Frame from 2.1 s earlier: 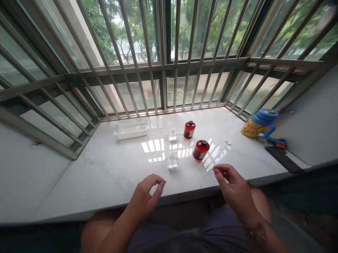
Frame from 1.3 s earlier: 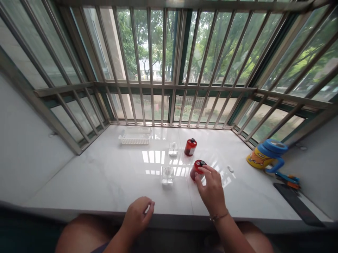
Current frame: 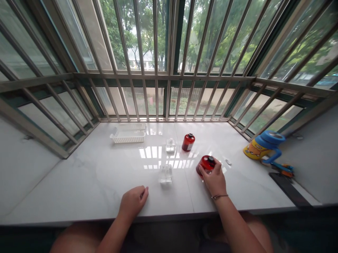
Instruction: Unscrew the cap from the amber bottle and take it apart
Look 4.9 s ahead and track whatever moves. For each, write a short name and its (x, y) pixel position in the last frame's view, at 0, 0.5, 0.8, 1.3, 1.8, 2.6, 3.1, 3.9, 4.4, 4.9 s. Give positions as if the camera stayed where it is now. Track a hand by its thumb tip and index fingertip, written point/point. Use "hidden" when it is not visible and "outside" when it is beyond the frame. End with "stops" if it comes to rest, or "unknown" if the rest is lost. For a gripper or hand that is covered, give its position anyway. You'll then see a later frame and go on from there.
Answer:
amber bottle: (205, 166) (205, 168) (205, 158) (203, 144) (198, 134) (193, 133) (190, 137) (188, 141) stops
amber bottle: (188, 143) (188, 143) (188, 143) (188, 143) (188, 143) (188, 143) (185, 149) (188, 163) stops
clear square bottle: (166, 175) (166, 175) (166, 174) (156, 152) (158, 135) (167, 133) (169, 139) (170, 143) stops
clear square bottle: (170, 145) (170, 145) (170, 145) (170, 145) (170, 145) (170, 145) (173, 151) (175, 161) (175, 161) (173, 164)
black bottle cap: (190, 136) (190, 136) (190, 136) (190, 136) (190, 136) (190, 136) (187, 142) (191, 158) stops
left hand: (146, 188)/(141, 199) (149, 188)/(146, 193) (167, 181)/(164, 165) (159, 155)/(154, 146) (162, 138)/(157, 131) (170, 139)/(165, 131) (170, 144)/(167, 136) (173, 148)/(168, 139) (173, 152)/(168, 145) (175, 171)/(173, 158)
right hand: (200, 166)/(212, 158) (200, 170)/(212, 161) (200, 159)/(212, 151) (199, 144)/(208, 138) (194, 136)/(201, 129) (189, 137)/(194, 128) (187, 143)/(191, 132) (186, 145)/(190, 134) (203, 140)/(203, 133) (186, 167)/(190, 154)

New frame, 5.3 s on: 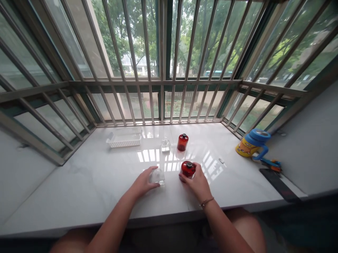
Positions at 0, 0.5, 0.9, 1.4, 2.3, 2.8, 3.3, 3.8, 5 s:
left hand: (158, 186)/(158, 168) (170, 202)/(169, 190) (190, 184)/(182, 164) (190, 182)/(184, 165) stops
right hand: (181, 174)/(191, 164) (189, 175)/(193, 167) (184, 171)/(188, 167) (186, 174)/(190, 165) (189, 175)/(189, 160) (188, 174)/(186, 161) (192, 175)/(190, 162) (190, 175)/(188, 164) (190, 175)/(186, 160)

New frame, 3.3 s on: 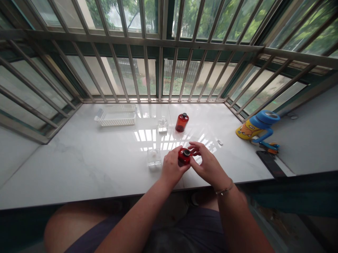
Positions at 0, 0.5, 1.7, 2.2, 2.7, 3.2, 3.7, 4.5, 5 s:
black bottle cap: (187, 153) (187, 153) (187, 152) (188, 151) (187, 151) (187, 151) (187, 153) (193, 150) (195, 159)
right hand: (191, 157)/(189, 144) (189, 158)/(187, 146) (188, 157)/(186, 141) (185, 154)/(182, 142) (188, 157)/(181, 143) (184, 155)/(179, 142) (188, 156)/(178, 146) (192, 154)/(192, 140) (196, 158)/(197, 150)

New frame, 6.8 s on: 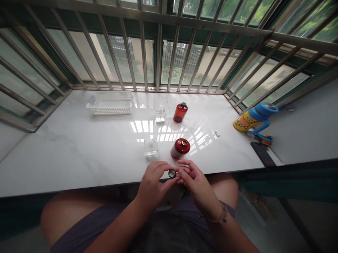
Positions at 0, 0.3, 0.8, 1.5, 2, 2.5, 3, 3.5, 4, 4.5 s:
black bottle cap: (172, 174) (170, 171) (169, 171) (171, 174) (173, 172) (174, 185) (176, 186) (175, 180) (171, 177) (172, 178)
left hand: (177, 176)/(175, 169) (173, 174)/(172, 167) (174, 175)/(171, 167) (174, 177)/(174, 169) (175, 177)/(173, 173) (175, 195)/(171, 186) (175, 198)/(173, 183) (177, 188)/(173, 172) (173, 183)/(172, 171) (175, 184)/(174, 174)
right hand: (179, 170)/(178, 162) (182, 168)/(180, 162) (180, 171)/(180, 164) (176, 174)/(182, 171) (177, 176)/(187, 175) (179, 189)/(193, 186) (181, 190)/(196, 190) (178, 191)/(188, 193) (177, 180)/(187, 180) (175, 180)/(186, 175)

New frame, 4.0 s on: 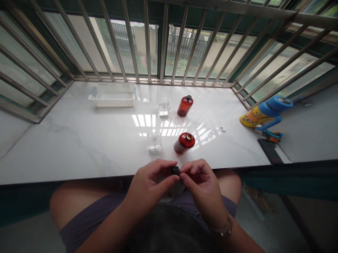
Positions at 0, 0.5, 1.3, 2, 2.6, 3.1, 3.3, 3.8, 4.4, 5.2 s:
black bottle cap: (176, 171) (176, 172) (174, 167) (174, 174) (173, 178) (171, 170) (172, 170) (172, 169) (177, 170) (177, 174)
left hand: (178, 178)/(176, 165) (179, 178)/(179, 168) (177, 170)/(175, 162) (176, 166)/(174, 173) (177, 168)/(174, 179) (173, 160)/(175, 169) (174, 160)/(175, 170) (173, 160)/(171, 169) (178, 175)/(171, 167) (173, 175)/(176, 171)
right hand: (181, 175)/(192, 175) (180, 174)/(190, 170) (178, 174)/(186, 171) (177, 174)/(186, 174) (177, 178)/(187, 174) (177, 174)/(182, 174) (177, 176)/(184, 175) (176, 177)/(181, 175) (182, 173)/(190, 173) (180, 182)/(192, 183)

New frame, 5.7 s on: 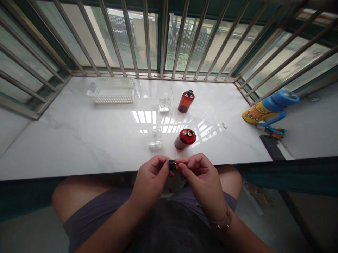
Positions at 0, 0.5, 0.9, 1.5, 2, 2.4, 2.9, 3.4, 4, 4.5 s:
black bottle cap: (172, 165) (172, 164) (174, 162) (175, 162) (178, 169) (178, 169) (173, 161) (189, 161) (216, 134) (218, 132)
left hand: (173, 162)/(173, 165) (171, 160)/(170, 164) (174, 164)/(174, 159) (176, 164)/(175, 158) (179, 172)/(178, 168) (179, 173)/(178, 169) (173, 166)/(175, 157) (169, 172)/(175, 167) (147, 147)/(143, 135) (156, 146)/(151, 132)
right hand: (180, 166)/(189, 169) (175, 169)/(178, 160) (178, 169)/(181, 164) (180, 168)/(181, 161) (179, 175)/(187, 163) (178, 176)/(187, 165) (182, 164)/(180, 160) (192, 158)/(192, 155) (217, 135)/(219, 136) (170, 158)/(168, 153)

